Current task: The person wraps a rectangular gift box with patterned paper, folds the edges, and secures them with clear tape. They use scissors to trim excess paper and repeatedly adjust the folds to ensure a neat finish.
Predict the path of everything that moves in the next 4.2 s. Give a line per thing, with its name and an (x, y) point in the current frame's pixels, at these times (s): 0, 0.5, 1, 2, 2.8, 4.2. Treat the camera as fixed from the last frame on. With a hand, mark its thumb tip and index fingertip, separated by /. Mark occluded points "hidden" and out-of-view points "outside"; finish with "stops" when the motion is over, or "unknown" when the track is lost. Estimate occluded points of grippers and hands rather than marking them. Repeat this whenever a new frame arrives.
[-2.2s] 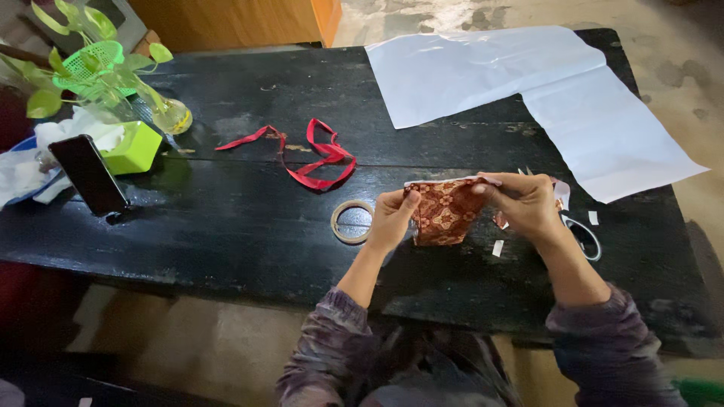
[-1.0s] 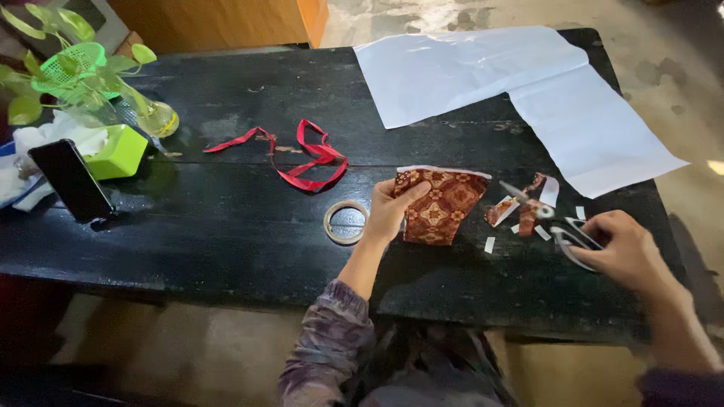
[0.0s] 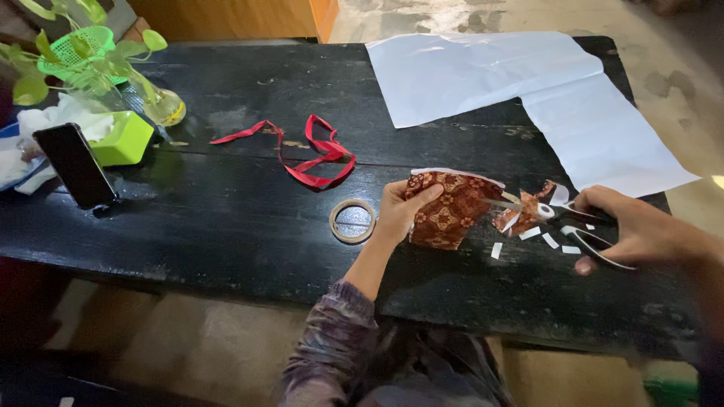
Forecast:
scissors with black and white handles: (549, 213) (541, 205) (542, 204) (514, 197) (510, 196) (493, 193)
right hand: (569, 272)/(580, 221) (570, 261)/(584, 216) (580, 255)/(595, 218) (555, 248)/(566, 205) (554, 247)/(565, 207) (528, 242)/(546, 203)

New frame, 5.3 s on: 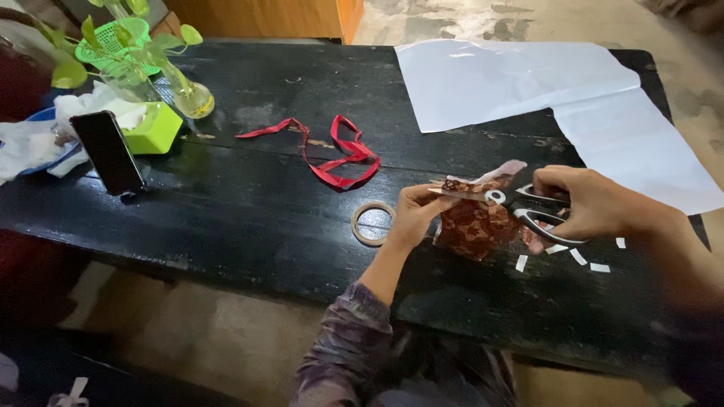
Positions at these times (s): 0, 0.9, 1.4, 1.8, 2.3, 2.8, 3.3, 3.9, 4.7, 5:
gift box wrapped in brown patterned paper: (473, 224) (479, 225) (480, 223) (479, 223) (484, 227) (487, 227) (491, 222) (488, 220) (479, 231) (480, 229)
scissors with black and white handles: (500, 199) (561, 194) (619, 215) stops
strip of brown patterned wrapping paper: (486, 179) (501, 200) (509, 213) (578, 211) (572, 228) stops
left hand: (453, 199)/(458, 192) (471, 205)/(472, 192) (464, 203)/(467, 185) (464, 218)/(437, 170) (470, 211)/(466, 189) (481, 222)/(471, 197) (484, 233)/(478, 185) (495, 276)/(446, 201) (491, 185)/(475, 192) (479, 183)/(483, 178)
right hand: (527, 249)/(549, 207) (547, 231)/(580, 224) (497, 243)/(518, 231) (562, 216)/(566, 216) (505, 208)/(506, 199) (500, 209)/(505, 194) (519, 171)/(523, 154) (508, 266)/(515, 213) (488, 226)/(495, 198) (477, 233)/(478, 212)

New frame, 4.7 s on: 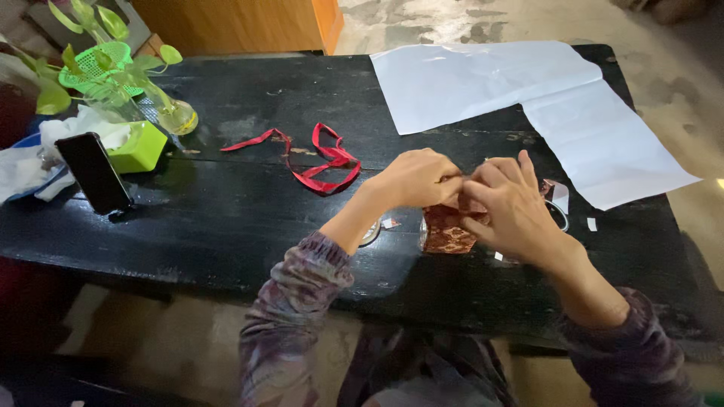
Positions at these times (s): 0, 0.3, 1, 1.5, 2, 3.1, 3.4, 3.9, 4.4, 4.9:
left hand: (457, 181)/(444, 189) (448, 181)/(451, 176) (448, 255)/(412, 202) (442, 245)/(418, 203) (450, 241)/(453, 229) (436, 268)/(433, 210) (444, 252)/(406, 189) (444, 241)/(444, 185) (451, 243)/(462, 208) (455, 212)/(450, 200)
right hand: (456, 221)/(462, 194) (446, 227)/(446, 208) (450, 260)/(482, 205) (451, 257)/(480, 204) (444, 257)/(475, 205) (445, 258)/(452, 220) (453, 246)/(455, 198) (459, 215)/(458, 202) (488, 223)/(459, 198) (482, 217)/(477, 198)

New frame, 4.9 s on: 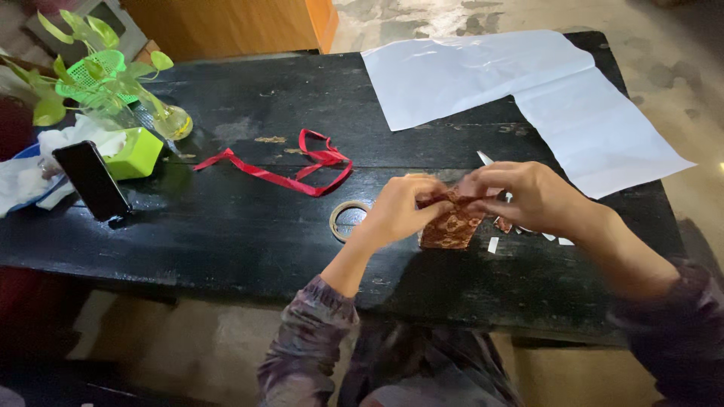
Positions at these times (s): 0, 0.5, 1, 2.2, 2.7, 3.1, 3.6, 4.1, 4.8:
scissors with black and white handles: (489, 163) (489, 163) (489, 163) (489, 163) (489, 163) (502, 181) (532, 187) (542, 214) (515, 209)
strip of brown patterned wrapping paper: (521, 208) (521, 208) (521, 208) (521, 208) (521, 208) (521, 208) (568, 196) (579, 220) (556, 206)
left hand: (448, 208)/(443, 196) (447, 211)/(446, 193) (427, 215)/(429, 190) (442, 208)/(445, 193) (439, 204)/(442, 198) stops
right hand: (474, 212)/(469, 193) (463, 199)/(465, 188) (462, 200)/(462, 190) (479, 206)/(474, 192) (529, 171)/(515, 183) (523, 218)/(548, 207) (563, 236)/(581, 215) (581, 270)/(579, 231) (571, 266)/(577, 224)

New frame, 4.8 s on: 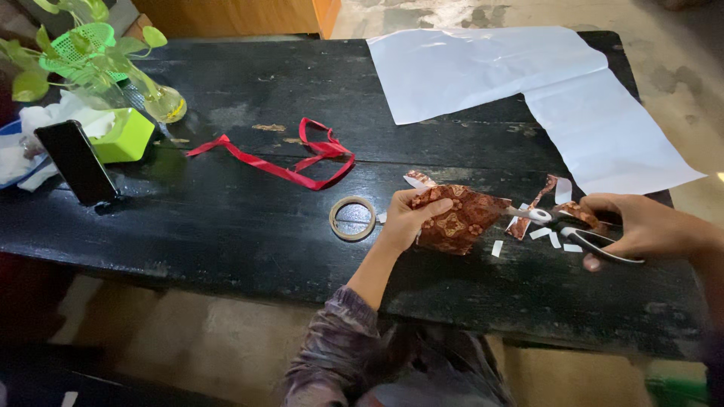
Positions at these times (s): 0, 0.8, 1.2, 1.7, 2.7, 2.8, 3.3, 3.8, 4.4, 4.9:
scissors with black and white handles: (542, 217) (527, 212) (514, 209) (514, 210) (483, 206) (482, 206) (485, 206) (478, 205) (527, 177) (527, 188)
strip of brown patterned wrapping paper: (577, 213) (568, 209) (556, 205) (552, 205) (518, 198) (516, 197) (519, 198) (511, 198) (546, 185) hidden
left hand: (445, 203)/(449, 198) (449, 204)/(453, 199) (450, 206)/(454, 200) (450, 208)/(454, 201) (450, 213)/(455, 204) (452, 213)/(456, 204) (435, 206)/(438, 197) (440, 209)/(443, 201) (440, 207)/(440, 202) (452, 229)/(441, 214)
right hand: (577, 271)/(584, 228) (567, 259)/(586, 219) (550, 257)/(553, 221) (553, 258)/(566, 229) (521, 254)/(533, 216) (517, 253)/(532, 216) (516, 250)/(542, 219) (507, 253)/(528, 221) (534, 214)/(549, 195) (515, 189)/(518, 182)

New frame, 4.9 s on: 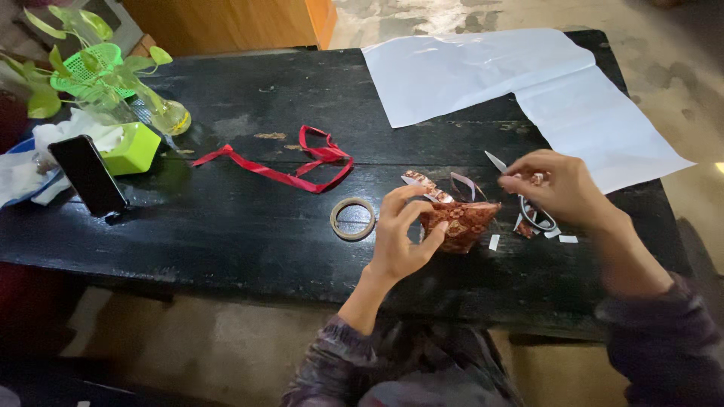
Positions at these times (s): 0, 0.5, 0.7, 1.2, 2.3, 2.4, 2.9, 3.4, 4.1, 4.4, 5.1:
gift box wrapped in brown patterned paper: (458, 226) (457, 225) (456, 221) (451, 222) (448, 222) (448, 221) (447, 219) (445, 221) (444, 216) (445, 212) (449, 219)
left hand: (444, 226)/(433, 211) (436, 219)/(436, 206) (440, 226)/(440, 217) (451, 265)/(415, 210) (456, 175)/(453, 176) (447, 155)/(438, 174) (427, 248)/(434, 210) (437, 263)/(436, 208) (433, 236)/(429, 192) (439, 239)/(438, 195) (438, 211)/(431, 210)
right hand: (505, 184)/(509, 178) (472, 199)/(466, 192) (472, 183)/(477, 181) (490, 252)/(489, 208) (450, 262)/(469, 215) (449, 263)/(468, 216) (452, 259)/(462, 217) (443, 257)/(452, 217) (444, 254)/(451, 209) (445, 247)/(446, 211) (443, 254)/(445, 211)

